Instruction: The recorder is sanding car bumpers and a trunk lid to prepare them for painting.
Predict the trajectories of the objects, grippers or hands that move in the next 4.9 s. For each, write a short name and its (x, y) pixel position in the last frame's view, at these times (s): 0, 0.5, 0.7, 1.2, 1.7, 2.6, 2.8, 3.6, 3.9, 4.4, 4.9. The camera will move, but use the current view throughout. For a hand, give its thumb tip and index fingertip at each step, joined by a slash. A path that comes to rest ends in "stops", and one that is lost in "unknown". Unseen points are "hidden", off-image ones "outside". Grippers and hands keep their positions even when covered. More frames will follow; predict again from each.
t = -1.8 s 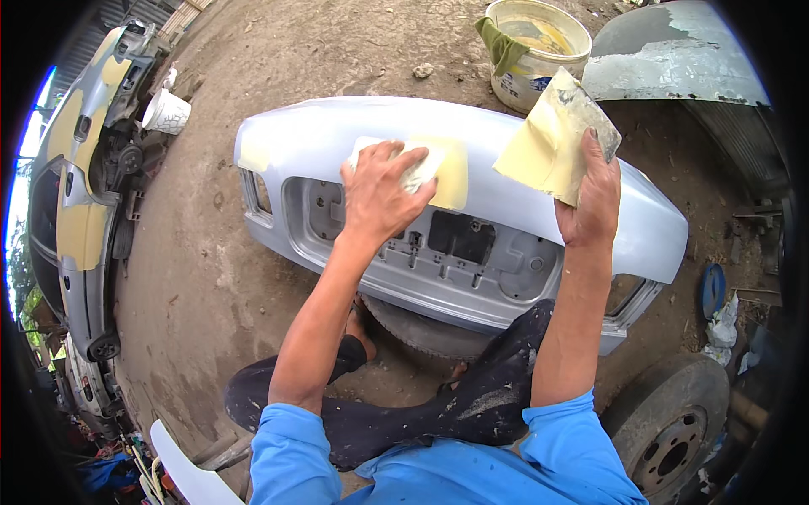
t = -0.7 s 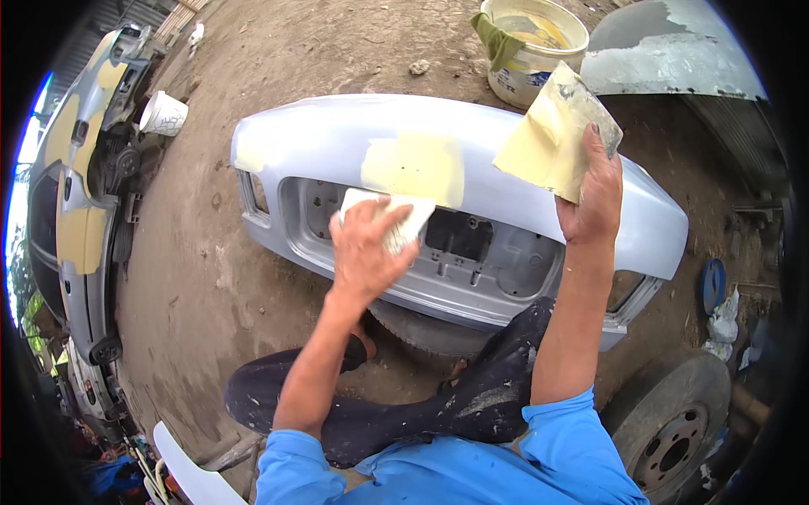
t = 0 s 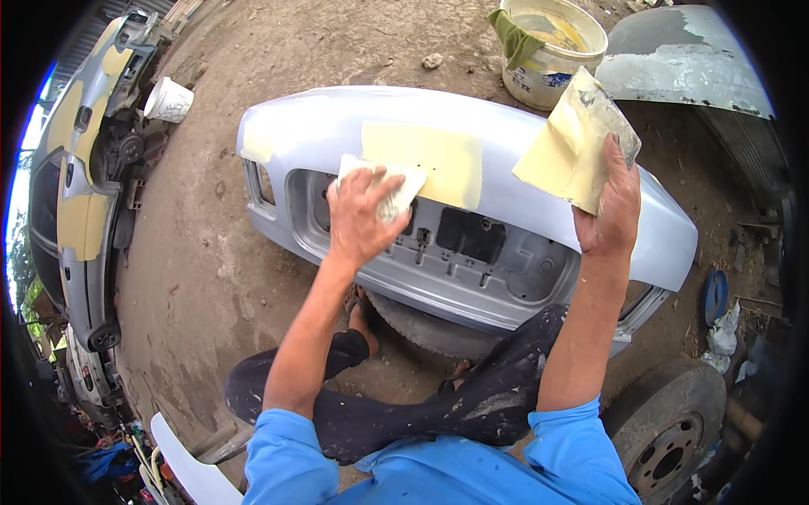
small cream putty spreader: (386, 186) (375, 149) (392, 142) (372, 204) (375, 160) (351, 140) (362, 136) (328, 257) (342, 242) (366, 271) (291, 260)
large metal scraper plate with yellow putty: (576, 141) (567, 140) (571, 141) (569, 140) (568, 141) (565, 143) (565, 142) (439, 192) (414, 204) (393, 210) (407, 189)
left hand: (402, 212)/(398, 180) (393, 164)/(390, 135) (403, 157)/(401, 132) (390, 234)/(389, 200) (392, 178)/(388, 146) (364, 152)/(364, 128) (368, 152)/(369, 131) (349, 294)/(344, 248) (385, 286)/(377, 233) (402, 329)/(381, 263) (306, 288)/(313, 245)

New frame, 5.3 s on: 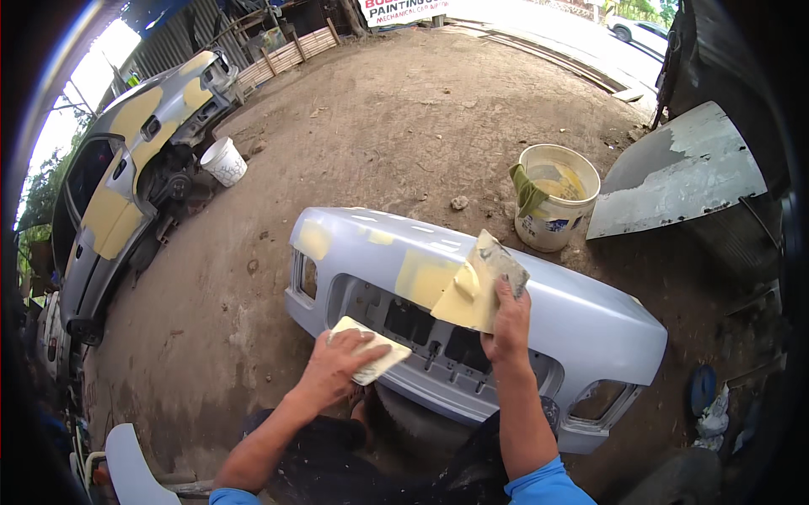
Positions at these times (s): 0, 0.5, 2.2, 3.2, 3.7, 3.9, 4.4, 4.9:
small cream putty spreader: (369, 347) (306, 262) (306, 238) (319, 226) (297, 269) (285, 286) (92, 231) hidden
large metal scraper plate with yellow putty: (479, 285) (489, 287) hidden hidden (488, 292) (389, 306) (151, 147) hidden
left hand: (361, 367)/(387, 345) (299, 273)/(317, 258) (302, 247)/(313, 238) (315, 231)/(324, 221) (293, 278)/(304, 269) (282, 308)/(289, 279) (86, 272)/(90, 208) unknown

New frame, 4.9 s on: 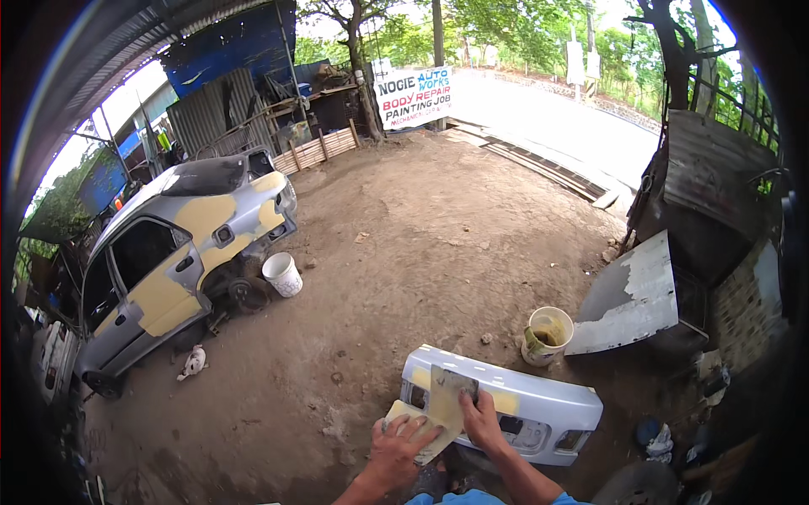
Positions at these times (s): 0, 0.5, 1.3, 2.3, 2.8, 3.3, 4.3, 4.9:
small cream putty spreader: (415, 429) (376, 419) (402, 426) (423, 431) (430, 423) (430, 419) (319, 392) (304, 343)
large metal scraper plate with yellow putty: (450, 399) (408, 408) (493, 420) (510, 430) (525, 423) (525, 417) (397, 400) (334, 343)
left hand: (425, 459)/(442, 428) (391, 447)/(383, 413) (400, 437)/(399, 424) (419, 437)/(418, 427) (427, 430)/(425, 421) (431, 426)/(429, 415) (317, 404)/(319, 391) (295, 359)/(316, 345)
right hand: (464, 391)/(459, 392) (418, 402)/(410, 400) (511, 411)/(501, 404) (525, 425)/(518, 417) (540, 418)/(531, 413) (540, 411)/(532, 407) (410, 392)/(404, 393) (341, 338)/(336, 339)

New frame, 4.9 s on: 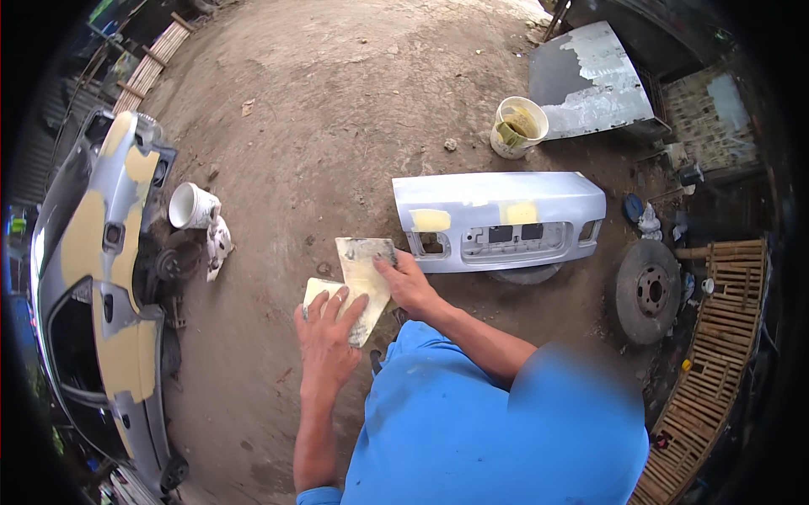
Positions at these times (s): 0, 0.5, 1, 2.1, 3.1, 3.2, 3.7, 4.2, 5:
small cream putty spreader: (339, 308) (287, 192) (311, 148) (440, 165) (468, 182) (470, 184) (468, 181) (504, 190) (506, 196)
large metal scraper plate with yellow putty: (367, 270) (319, 182) (369, 169) (394, 220) (359, 233) stops
left hand: (345, 338)/(359, 297) (297, 214)/(298, 186) (297, 158)/(318, 148) (438, 163)/(441, 167) (463, 183)/(464, 182) (465, 184)/(465, 183) (467, 181)/(466, 182) (498, 191)/(496, 191) (501, 196)/(501, 195)
right hand: (373, 258)/(362, 260) (332, 168)/(323, 170) (386, 161)/(379, 155) (406, 231)/(406, 222) (367, 243)/(370, 231) (367, 242)/(371, 230) (374, 237)/(374, 227) (368, 241)/(370, 231) (368, 240)/(368, 228)

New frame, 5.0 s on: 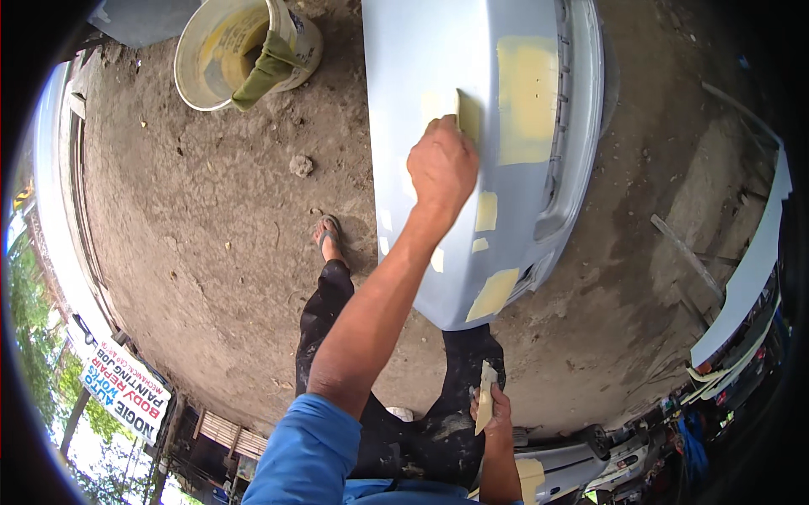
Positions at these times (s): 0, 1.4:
small cream putty spreader: (460, 116) (453, 270)
large metal scraper plate with yellow putty: (485, 396) (509, 394)
left hand: (464, 136)/(457, 131) (443, 291)/(440, 273)
right hand: (498, 382)/(483, 382) (518, 378)/(502, 373)

